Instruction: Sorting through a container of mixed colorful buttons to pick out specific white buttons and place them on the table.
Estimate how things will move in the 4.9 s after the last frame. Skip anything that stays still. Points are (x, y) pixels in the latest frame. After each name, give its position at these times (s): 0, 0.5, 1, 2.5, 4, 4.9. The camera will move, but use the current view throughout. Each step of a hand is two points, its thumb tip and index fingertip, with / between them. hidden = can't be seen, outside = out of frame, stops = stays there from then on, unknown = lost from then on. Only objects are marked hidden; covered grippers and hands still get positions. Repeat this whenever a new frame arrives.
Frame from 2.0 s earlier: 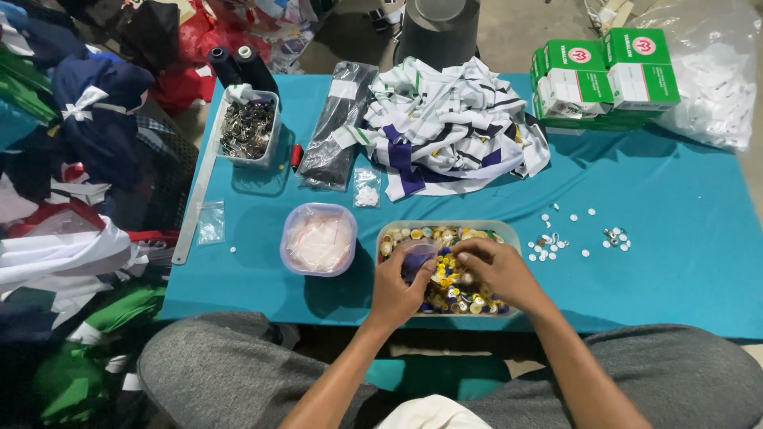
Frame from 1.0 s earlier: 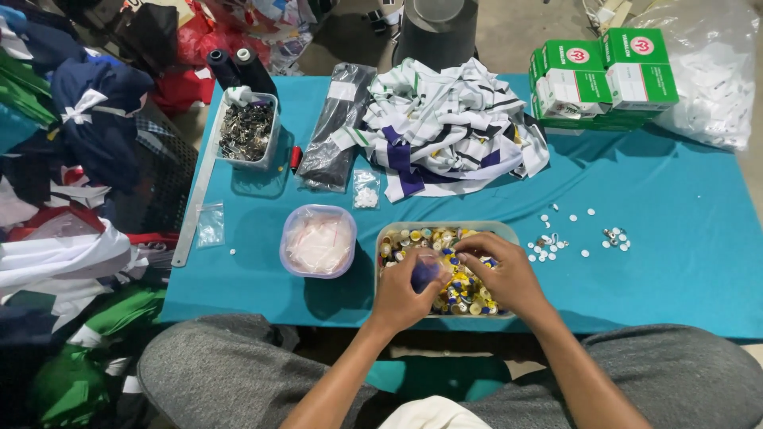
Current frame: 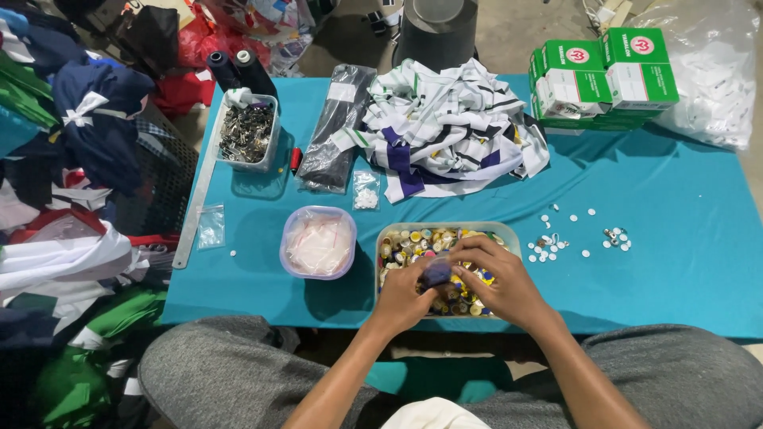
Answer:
small clear bag of blue buttons: (436, 273) (429, 263) (418, 258) (416, 258) (421, 266) (432, 275)
left hand: (445, 285)/(444, 261) (441, 270)/(433, 251) (428, 259)/(425, 240) (427, 258)/(424, 240) (450, 268)/(429, 244) (450, 287)/(442, 262)
right hand: (457, 266)/(448, 260) (445, 295)/(447, 287) (457, 279)/(444, 272) (464, 257)/(451, 247) (460, 270)/(448, 263) (448, 275)/(443, 260)

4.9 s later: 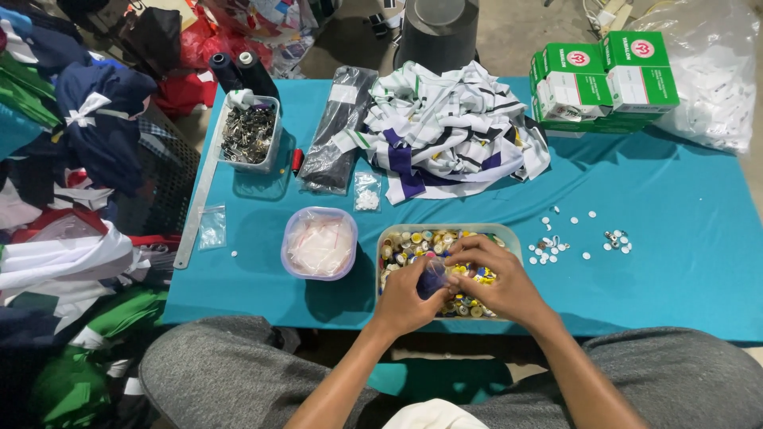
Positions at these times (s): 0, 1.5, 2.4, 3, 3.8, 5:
small clear bag of blue buttons: (433, 276) (435, 272) (437, 273) (437, 272) (439, 275) (423, 263)
left hand: (451, 288)/(443, 263) (437, 279)/(444, 273) (438, 277)/(447, 270) (440, 281)/(445, 262) (448, 288)/(445, 267) (437, 262)/(437, 255)
right hand: (449, 276)/(444, 261) (451, 277)/(441, 266) (455, 276)/(442, 264) (455, 274)/(442, 263) (461, 273)/(447, 264) (452, 291)/(445, 282)

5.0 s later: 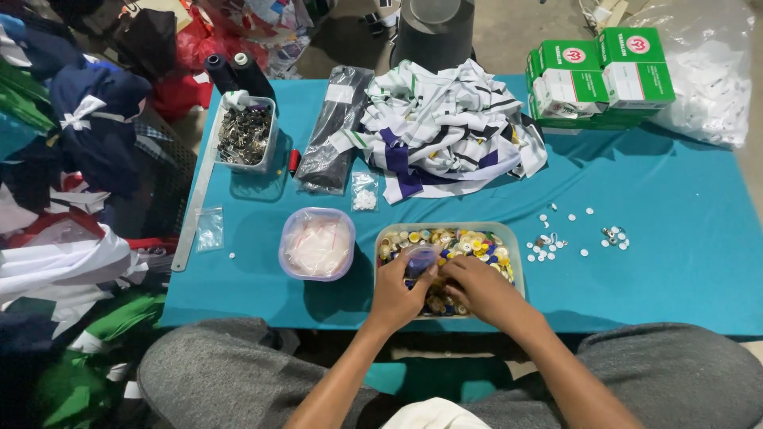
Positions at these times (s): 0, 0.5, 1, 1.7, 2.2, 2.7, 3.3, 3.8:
small clear bag of blue buttons: (421, 262) (422, 263) (416, 260) (410, 259) (415, 261) (420, 263) (432, 276) (434, 272)
left hand: (435, 260)/(434, 253) (442, 267)/(426, 251) (430, 258)/(430, 253) (420, 253)/(417, 248) (426, 254)/(428, 253) (436, 258)/(434, 253) (449, 289)/(438, 262) (444, 284)/(443, 262)
right hand: (451, 290)/(443, 280) (465, 252)/(451, 246) (463, 259)/(455, 245) (446, 263)/(446, 255) (462, 263)/(457, 255) (471, 246)/(464, 240) (453, 262)/(445, 254) (450, 263)/(441, 258)

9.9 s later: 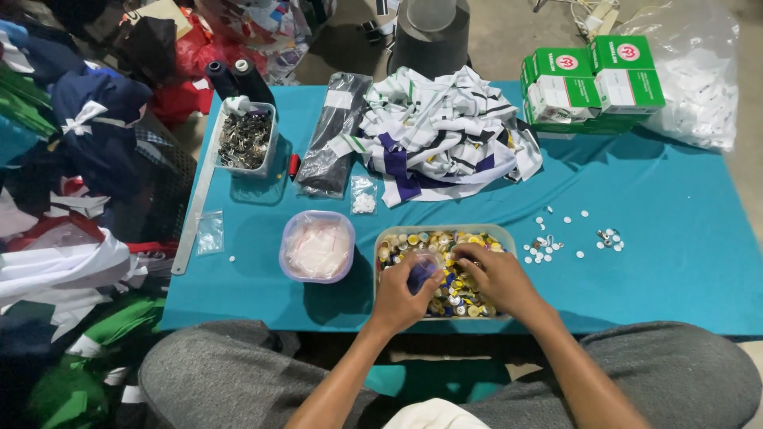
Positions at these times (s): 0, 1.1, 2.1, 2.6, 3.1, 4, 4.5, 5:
small clear bag of blue buttons: (423, 272) (437, 282) (438, 282) (442, 282) (443, 283) (444, 285) (443, 277) (442, 277)
left hand: (445, 267)/(435, 270) (452, 294)/(442, 269) (445, 293)/(448, 270) (457, 295)/(452, 270) (443, 302)/(447, 279) (456, 304)/(447, 287) (453, 296)/(448, 282) (458, 293)/(440, 290)
right hand: (461, 262)/(451, 251) (455, 268)/(450, 266) (454, 281)/(445, 273) (458, 276)/(448, 269) (458, 277)/(449, 270) (460, 275)/(449, 269) (458, 277)/(456, 246) (459, 281)/(449, 269)

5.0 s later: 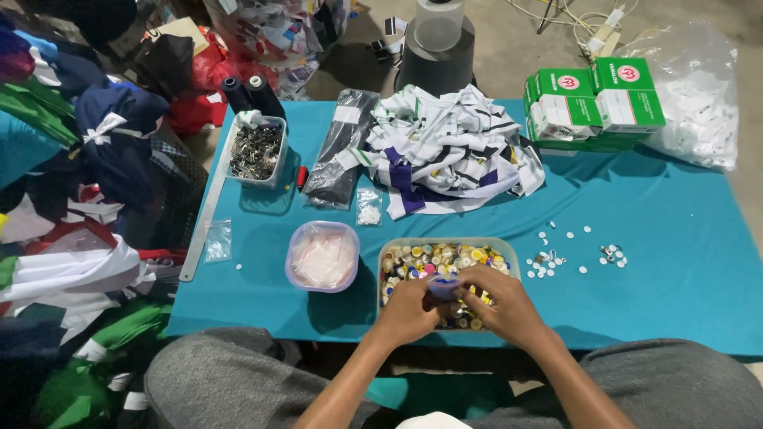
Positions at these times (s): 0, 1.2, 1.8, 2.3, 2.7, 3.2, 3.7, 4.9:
left hand: (460, 303)/(441, 301) (452, 310)/(444, 310) (454, 289)/(438, 294) (451, 288)/(440, 282) (454, 294)/(444, 280) (450, 292)/(443, 281) (450, 292)/(443, 280) (445, 282)/(437, 266)
right hand: (461, 292)/(450, 279) (455, 303)/(447, 285) (456, 304)/(450, 283) (459, 309)/(442, 293) (459, 307)/(453, 300) (451, 310)/(449, 296) (449, 308)/(450, 303) (458, 289)/(453, 273)

